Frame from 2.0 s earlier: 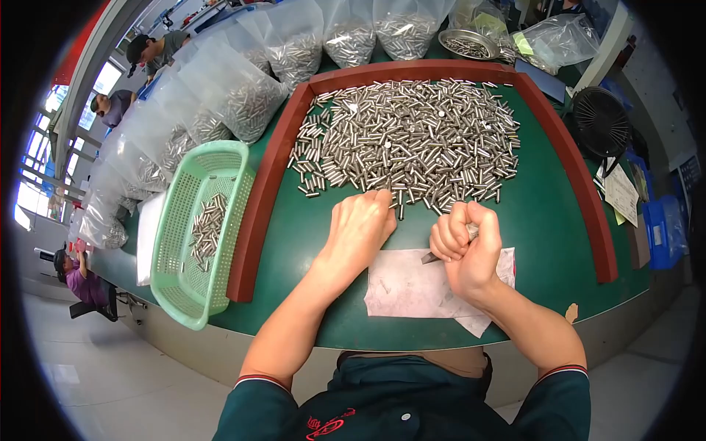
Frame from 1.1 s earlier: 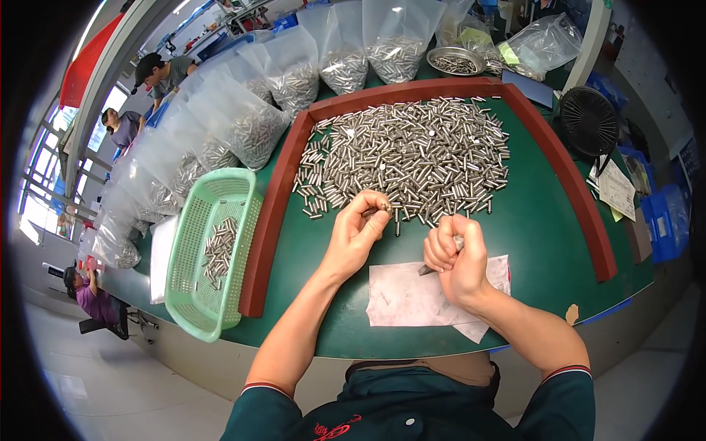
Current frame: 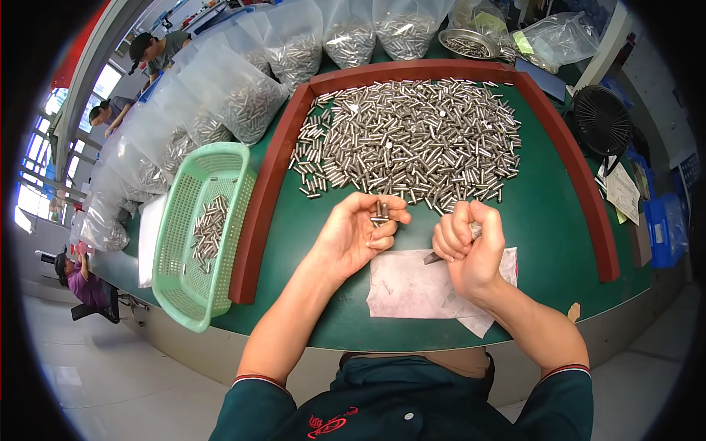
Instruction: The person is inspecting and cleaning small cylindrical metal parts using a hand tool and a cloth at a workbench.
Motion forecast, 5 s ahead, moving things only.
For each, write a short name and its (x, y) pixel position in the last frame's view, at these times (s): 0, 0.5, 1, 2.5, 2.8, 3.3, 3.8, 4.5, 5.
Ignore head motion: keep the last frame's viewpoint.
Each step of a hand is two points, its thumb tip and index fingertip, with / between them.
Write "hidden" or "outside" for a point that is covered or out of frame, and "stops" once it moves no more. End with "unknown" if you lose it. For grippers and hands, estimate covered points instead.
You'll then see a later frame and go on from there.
scraper tool with wrapped handle: (472, 233) (472, 232) (472, 232) (470, 233) (469, 233) (473, 236) (465, 242) (454, 250) (463, 242)
small steel pin: hidden (405, 213) (380, 183) (388, 201) (410, 254) (413, 258) (412, 258) (413, 256) (388, 209)
left hand: (371, 193)/(397, 204) (402, 221)/(390, 216) (371, 183)/(370, 202) (382, 196)/(391, 202) (412, 260)/(403, 254) (402, 263)/(395, 261) (403, 262)/(396, 261) (405, 260)/(397, 259) (379, 203)/(394, 206)

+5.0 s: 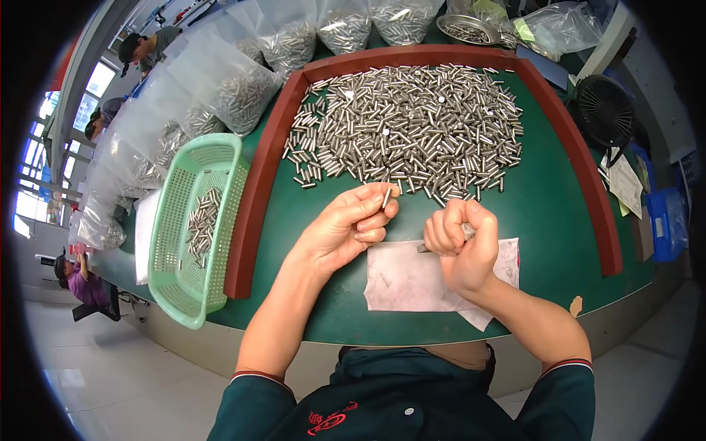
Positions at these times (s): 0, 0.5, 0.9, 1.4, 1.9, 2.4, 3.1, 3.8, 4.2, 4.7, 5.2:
scraper tool with wrapped handle: (466, 232) (466, 231) (466, 230) (466, 229) (466, 229) (466, 228) (480, 229) (478, 231) (477, 233) (471, 225) (472, 229)
small steel pin: hidden (390, 190) (378, 182) (381, 184) hidden hidden hidden hidden hidden hidden hidden
small steel pin: hidden hidden hidden hidden hidden (377, 191) (408, 226) (418, 254) (417, 254) (418, 250) (395, 202)
left hand: (377, 191)/(392, 194) (384, 196)/(378, 191) (370, 181)/(373, 188) (371, 181)/(381, 184) (365, 184)/(360, 190) (368, 193)/(361, 191) (401, 215)/(404, 223) (411, 258)/(402, 254) (410, 259)/(401, 257) (408, 250)/(400, 250) (383, 198)/(390, 199)

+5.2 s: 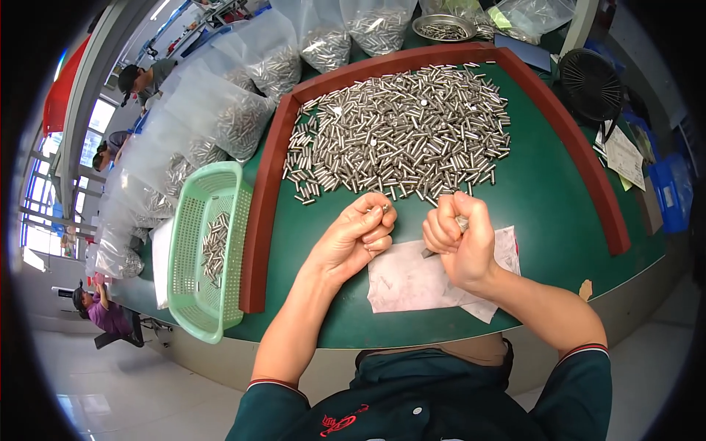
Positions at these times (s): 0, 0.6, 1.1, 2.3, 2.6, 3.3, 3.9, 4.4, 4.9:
left hand: (373, 206)/(380, 206) (366, 197)/(387, 197) (364, 194)/(379, 203) (360, 196)/(357, 185) (373, 200)/(366, 190) (358, 203)/(355, 196) (365, 194)/(363, 187) (376, 196)/(377, 190) (376, 193)/(377, 191)

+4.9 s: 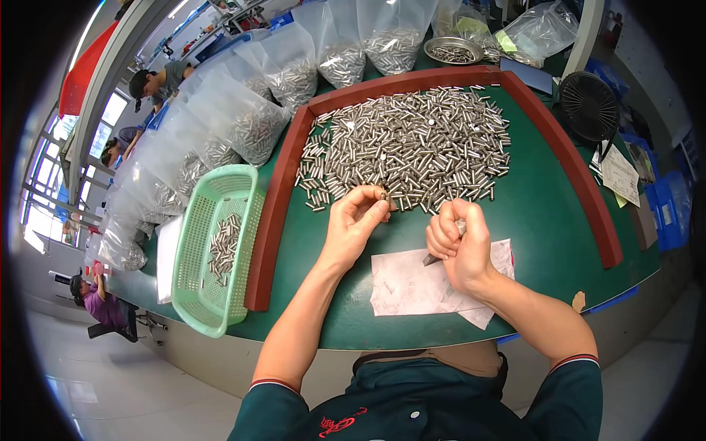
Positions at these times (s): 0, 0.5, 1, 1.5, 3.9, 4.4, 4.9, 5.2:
scraper tool with wrapped handle: (460, 228) (460, 229) (458, 227) (464, 231) (462, 238) (461, 236) (460, 233) (453, 243)
small bunch of steel pins: (386, 200) (390, 206) (415, 257) (415, 264) stops
left hand: (384, 204)/(384, 203) (384, 207)/(389, 207) (403, 264)/(402, 260) (404, 269)/(403, 263) (406, 269)/(404, 266) unknown

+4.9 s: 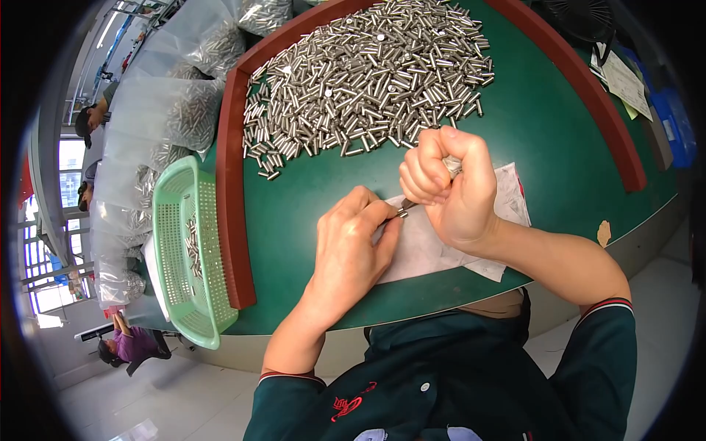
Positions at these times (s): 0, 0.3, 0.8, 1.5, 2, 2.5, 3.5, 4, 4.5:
scraper tool with wrapped handle: (450, 168) (442, 183) (433, 194) (441, 166) (481, 124) hidden hidden (458, 149) (457, 150)
small bunch of steel pins: (402, 213) (403, 211) (403, 213) (358, 174) (319, 141) hidden hidden hidden hidden
left hand: (391, 222)/(387, 219) (392, 221)/(390, 217) (394, 220)/(390, 214) (382, 189)/(373, 189) (309, 112)/(329, 127) (360, 144)/(351, 144) (339, 137)/(362, 130) (339, 135)/(332, 145) (350, 141)/(352, 136)
right hand: (442, 127)/(447, 181) (429, 151)/(440, 196) (421, 159)/(435, 204) (427, 134)/(439, 178) (463, 82)/(474, 138) unknown

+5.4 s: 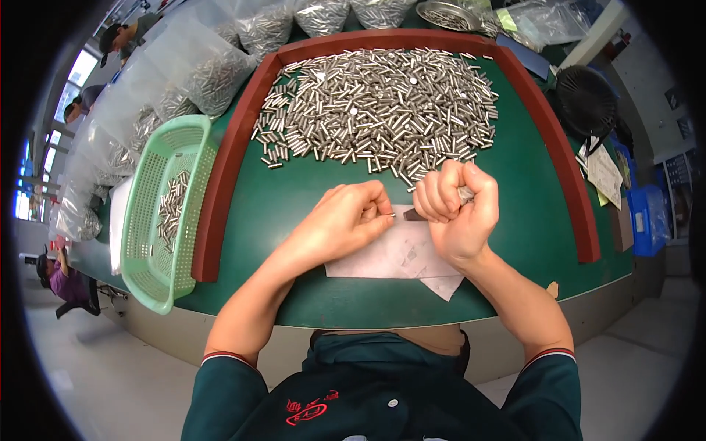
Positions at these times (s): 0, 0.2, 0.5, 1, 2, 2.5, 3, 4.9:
scraper tool with wrapped handle: (463, 195) (458, 198) (453, 195) (444, 199) (427, 210) (439, 204) (440, 203) hidden
small steel pin: (390, 215) (389, 220) (389, 224) (385, 224) (387, 226) (334, 158) hidden hidden
small steel pin: hidden hidden hidden hidden hidden hidden (352, 155) (388, 232)
left hand: (388, 220)/(376, 218) (383, 227)/(371, 222) (381, 230)/(367, 225) (378, 229)/(364, 225) (380, 228)/(364, 224) (332, 147)/(346, 146) (346, 164)/(338, 158) (380, 237)/(368, 232)
right hand: (462, 162)/(455, 205) (457, 167)/(451, 206) (454, 161)/(446, 205) (446, 166)/(439, 207) (430, 179)/(423, 220) (433, 179)/(435, 214) (435, 174)/(437, 212) unknown

